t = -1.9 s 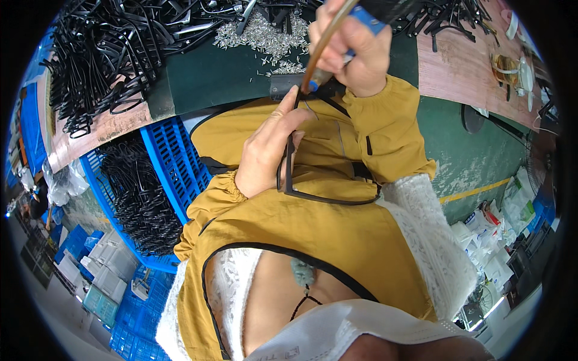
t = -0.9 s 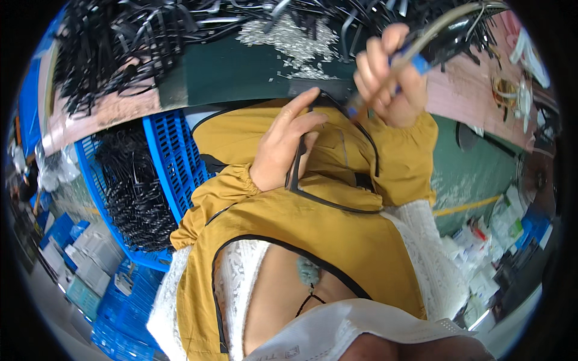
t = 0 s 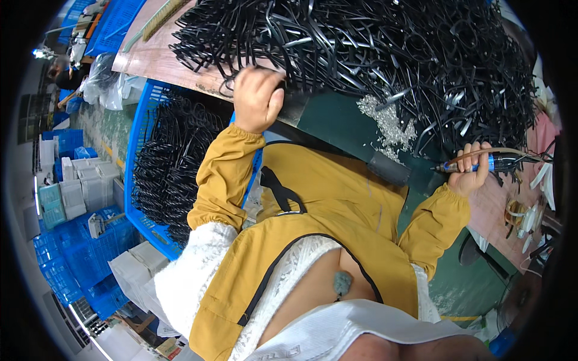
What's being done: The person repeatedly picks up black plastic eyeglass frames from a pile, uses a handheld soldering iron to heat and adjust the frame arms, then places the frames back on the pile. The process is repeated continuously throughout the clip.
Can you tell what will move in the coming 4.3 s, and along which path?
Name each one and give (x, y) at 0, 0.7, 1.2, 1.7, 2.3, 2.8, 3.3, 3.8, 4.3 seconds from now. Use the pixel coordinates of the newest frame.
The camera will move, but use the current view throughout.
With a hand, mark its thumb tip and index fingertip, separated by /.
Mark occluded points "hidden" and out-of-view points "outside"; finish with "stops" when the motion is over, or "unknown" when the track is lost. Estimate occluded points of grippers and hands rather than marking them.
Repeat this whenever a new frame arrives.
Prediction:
blue and black electric screwdriver: (484, 162) (479, 145) (484, 159) stops
black eyeglass frame: hidden hidden hidden hidden (295, 42) (359, 154) (352, 179) (355, 184) (325, 137)
black eyeglass temple arm: hidden hidden hidden hidden (485, 235) (435, 173) (420, 158) (404, 155) (373, 180)
left hand: (272, 84)/(269, 71) outside outside (267, 26)/(275, 42) (284, 33)/(303, 25) (363, 146)/(370, 146) (368, 190)/(361, 170) (370, 191)/(362, 175) (326, 120)/(338, 118)
right hand: (486, 153)/(484, 144) (488, 158)/(481, 142) (459, 124)/(472, 117) (503, 171)/(504, 170) (476, 218)/(464, 223) (412, 161)/(408, 157) (395, 151)/(395, 148) (392, 151)/(391, 148) (381, 59)/(381, 55)

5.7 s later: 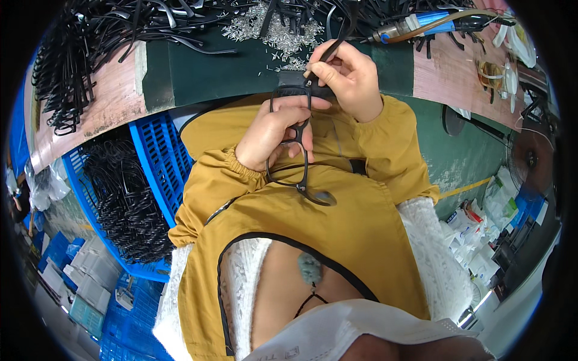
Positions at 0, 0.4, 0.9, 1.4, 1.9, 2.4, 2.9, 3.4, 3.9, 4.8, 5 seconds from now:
blue and black electric screwdriver: (433, 23) (433, 23) (433, 23) (408, 21) (412, 59) (411, 65) (423, 41) (403, 34) (389, 33) (412, 28) (412, 24)
black eyeglass frame: (299, 134) (301, 132) (298, 105) (286, 110) (314, 134) (313, 134) (308, 138) (283, 135) (284, 138) (281, 134) (281, 134)
black eyeglass temple arm: (321, 199) (328, 201) (330, 196) (276, 219) (230, 164) (232, 167) (228, 196) (322, 207) (319, 211) (320, 206) (317, 206)
black eyeglass temple arm: (334, 45) (324, 56) (299, 20) (221, 45) (277, 57) (279, 59) (267, 46) (355, 113) (349, 118) (356, 117) (355, 116)
left hand: (304, 110)/(326, 107) (303, 107)/(324, 105) (302, 72)/(310, 54) (282, 85)/(303, 83) (320, 105)/(333, 103) (320, 104)/(333, 103) (309, 96)/(334, 106) (305, 115)/(311, 106) (301, 118)/(305, 110) (304, 119)/(305, 105) (304, 118)/(305, 105)
right hand: (314, 66)/(312, 62) (310, 69)/(312, 64) (453, 42)/(445, 31) outside (400, 52)/(397, 31) (391, 59)/(399, 46) (413, 28)/(410, 23) (392, 22)/(385, 13) (368, 24)/(363, 13) (394, 16)/(395, 19) outside

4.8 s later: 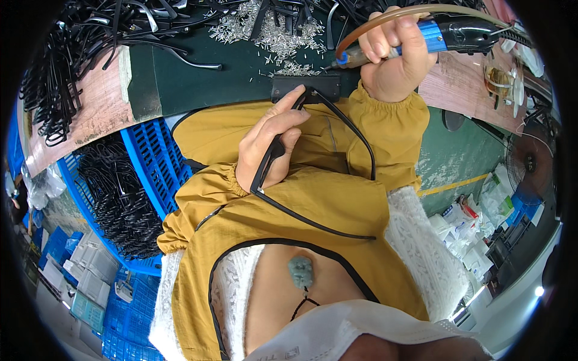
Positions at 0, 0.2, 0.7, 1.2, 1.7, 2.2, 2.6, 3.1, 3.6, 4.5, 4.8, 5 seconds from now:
blue and black electric screwdriver: (426, 37) (426, 31) (430, 45) (415, 43) (450, 40) (418, 42) (403, 40) (417, 30) (444, 41) stops
black eyeglass frame: (275, 147) (275, 147) (275, 146) (285, 150) (278, 147) (278, 147) (276, 148) (207, 90) (162, 95) (104, 107) stops
black eyeglass frame: hidden hidden hidden hidden hidden hidden hidden hidden hidden outside (200, 91) (231, 98)
left hand: (300, 132)/(301, 115) (300, 130)/(301, 116) (301, 128)/(300, 115) (297, 129)/(307, 116) (298, 128)/(302, 118) (299, 128)/(301, 118) (299, 127)/(300, 119) (195, 94)/(208, 79) outside outside (192, 97)/(220, 94) (220, 101)/(244, 101)
right hand: (407, 21)/(407, 24) outside/(412, 1) (411, 14)/(406, 6) (396, 11)/(391, 1) (445, 5)/(440, 11) (396, 8)/(396, 4) (372, 12)/(378, 5) (453, 34)/outside (403, 2)/outside outside (394, 10)/(416, 14) (387, 6)/(402, 9)

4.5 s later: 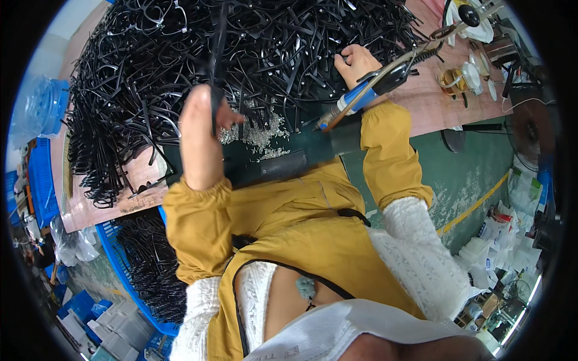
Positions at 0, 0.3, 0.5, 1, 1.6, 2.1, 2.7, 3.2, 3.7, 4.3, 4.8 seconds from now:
blue and black electric screwdriver: (359, 96) (359, 96) (359, 96) (359, 96) (359, 96) (359, 96) (359, 96) (359, 96) (359, 96) (359, 96) (339, 93)
black eyeglass frame: (217, 86) (212, 177) (230, 179) (237, 174) (265, 194) (274, 199) (225, 183) (243, 185) (285, 201) (272, 194) (261, 188)
black eyeglass temple arm: hidden hidden hidden (389, 114) (317, 139) (317, 139) (288, 194) (289, 222) (297, 250) (294, 270) (257, 269)
black eyeglass temple arm: hidden hidden hidden hidden hidden hidden hidden (304, 138) (300, 137) (244, 133) (211, 140)
left hand: (196, 89)/(221, 94) (207, 180)/(225, 177) (223, 181)/(240, 180) (217, 164)/(235, 159) (285, 199)/(256, 179) (293, 197)/(271, 186) (214, 169)/(230, 164) (232, 170)/(264, 169) (282, 186)/(301, 177) (267, 173)/(278, 153) (252, 170)/(267, 156)
right hand: (336, 56)/(347, 49) (333, 78)/(354, 71) (332, 76)/(346, 70) (382, 114)/(376, 114) (291, 149)/(290, 142) (290, 147)/(287, 145) (195, 112)/(184, 108) (300, 132)/(289, 130) (285, 149)/(282, 146) (347, 139)/(346, 125) (355, 64)/(326, 61)

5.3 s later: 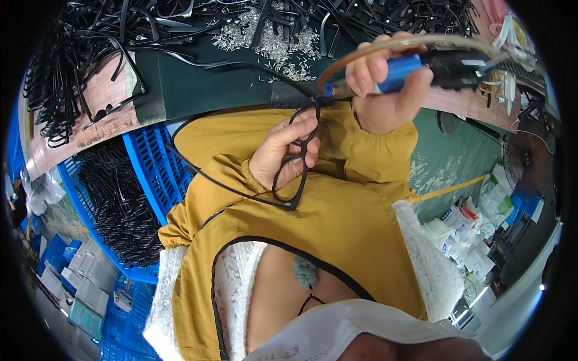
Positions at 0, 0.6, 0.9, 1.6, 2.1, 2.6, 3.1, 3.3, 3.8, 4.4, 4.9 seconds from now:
blue and black electric screwdriver: (399, 73) (390, 61) (386, 17) (373, 45) (362, 39) (374, 39) (333, 36) (330, 33) (326, 35) (421, 36) (438, 52)
black eyeglass frame: (303, 147) (302, 148) (279, 122) (279, 152) (275, 149) (267, 139) (267, 153) (267, 155) (265, 152) (89, 178) hidden
black eyeglass temple arm: (221, 183) (219, 184) (266, 232) (319, 222) (314, 221) (311, 205) (309, 223) (306, 225) (306, 222) (69, 130) hidden
black eyeglass temple arm: (260, 68) (264, 69) (206, 42) (346, 126) (342, 132) (343, 127) (338, 131) (336, 131) (336, 135) hidden hidden
left hand: (311, 115)/(320, 115) (306, 113)/(321, 120) (265, 107)/(302, 88) (297, 132)/(301, 121) (292, 128)/(298, 118) (282, 122)/(290, 111) (285, 134)/(287, 124) (284, 134)/(285, 125) (283, 131)/(284, 124) (103, 159)/(87, 158) (119, 52)/(118, 52)
right hand: (440, 79)/(402, 40) (440, 64)/(386, 43) outside (418, 34)/(366, 15) (392, 27)/(355, 27) (417, 18)/(382, 10) (367, 3)/outside (372, 1)/outside (373, 2)/(330, 1) (444, 26)/(416, 8) (402, 5)/outside

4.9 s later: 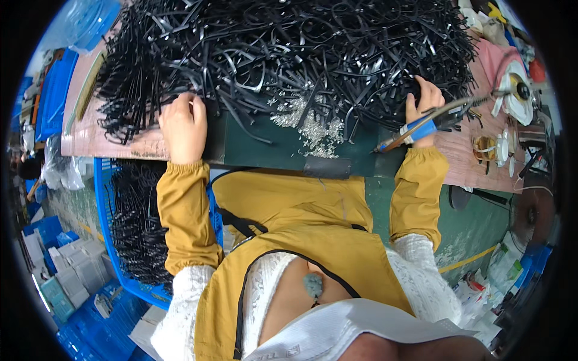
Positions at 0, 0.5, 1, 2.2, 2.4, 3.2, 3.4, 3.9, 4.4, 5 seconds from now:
blue and black electric screwdriver: (421, 128) (421, 128) (421, 128) (421, 128) (421, 128) (421, 128) (421, 128) (421, 128) (402, 128) (395, 162)
black eyeglass frame: hidden hidden hidden (260, 168) (261, 166) (316, 202) (320, 203) (319, 187) (308, 188) (325, 207)
black eyeglass temple arm: hidden hidden (457, 171) (318, 203) (319, 199) (314, 250) (339, 259) (330, 265) (286, 262) (258, 218)
black eyeglass temple arm: (307, 106) (307, 106) (307, 106) (306, 111) (319, 108) (367, 153) (350, 149) (333, 137) (268, 133) (304, 143)
left hand: (199, 96)/(197, 95) outside outside (257, 152)/(271, 148) (248, 147)/(277, 148) (323, 186)/(340, 183) (324, 186)/(338, 185) (327, 165)/(333, 146) (309, 167)/(325, 165) (334, 181)/(341, 183)
right hand: (412, 93)/(419, 78) (435, 109)/(433, 104) (447, 161)/(447, 160) (318, 110)/(313, 99) (320, 104)/(324, 102) (339, 159)/(340, 155) (337, 159)/(338, 157) (436, 160)/(437, 150) (433, 106)/(403, 95) (399, 161)/(400, 135)

